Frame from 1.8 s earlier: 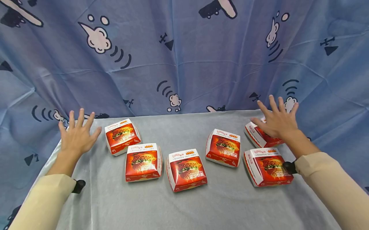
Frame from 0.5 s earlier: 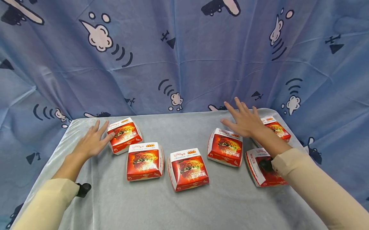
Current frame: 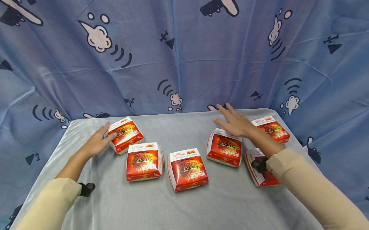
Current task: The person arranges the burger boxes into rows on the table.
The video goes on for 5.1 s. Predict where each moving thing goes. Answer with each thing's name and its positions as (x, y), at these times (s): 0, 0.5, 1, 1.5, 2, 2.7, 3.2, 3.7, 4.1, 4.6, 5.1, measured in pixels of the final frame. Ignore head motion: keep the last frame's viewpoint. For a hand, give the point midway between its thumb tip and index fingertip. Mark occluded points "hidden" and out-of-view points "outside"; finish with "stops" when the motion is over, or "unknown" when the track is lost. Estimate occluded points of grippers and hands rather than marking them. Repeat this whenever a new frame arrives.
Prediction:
red and white burger box: (125, 135) (128, 133) (134, 130) (138, 129) (144, 129) (151, 129) (156, 128) (157, 128) (159, 127) (161, 128) (164, 129)
left hand: (119, 127) (121, 124) (127, 123) (132, 122) (138, 122) (145, 121) (150, 120) (152, 121) (154, 121) (156, 122) (158, 123)
right hand: (222, 111) (217, 113) (210, 113) (202, 114) (195, 112) (188, 117) (184, 121) (179, 124) (177, 126) (177, 127) unknown

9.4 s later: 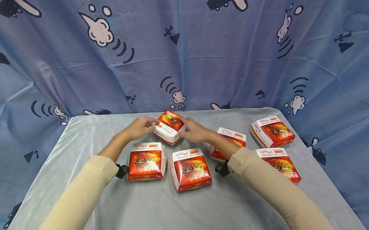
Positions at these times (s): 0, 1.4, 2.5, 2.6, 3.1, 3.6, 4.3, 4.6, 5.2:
red and white burger box: (170, 127) (164, 126) stops
left hand: (164, 125) (161, 123) (159, 118) (159, 118) (159, 122) (159, 122) (159, 122) (157, 122) (148, 141)
right hand: (185, 125) (182, 126) (181, 127) (180, 128) (180, 130) (180, 129) (179, 129) (180, 129) (180, 136)

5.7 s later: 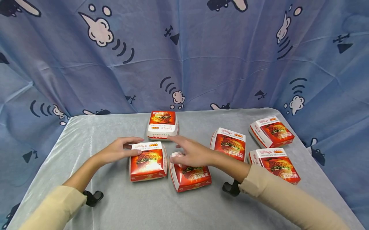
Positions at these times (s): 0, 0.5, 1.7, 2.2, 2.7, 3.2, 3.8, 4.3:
right hand: (175, 148) (169, 155) (170, 155) (170, 152) (167, 155) (167, 156) (168, 154) (171, 155)

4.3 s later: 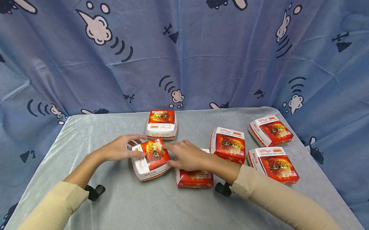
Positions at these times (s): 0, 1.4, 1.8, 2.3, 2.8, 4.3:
right hand: (171, 154) (170, 152) (172, 151) (174, 151) (176, 150) (176, 148)

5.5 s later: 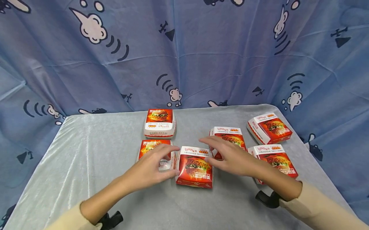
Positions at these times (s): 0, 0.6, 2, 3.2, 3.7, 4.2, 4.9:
red and white burger box: (194, 167) (195, 167) (199, 166) (202, 165) stops
red and white burger box: (228, 144) (228, 144) (228, 144) (230, 141) (230, 139) stops
left hand: (186, 160) (194, 168) (199, 156) (203, 159) (202, 158) (203, 160) (204, 154)
right hand: (207, 149) (208, 157) (210, 157) (213, 159) (217, 159) (218, 155) (214, 157)

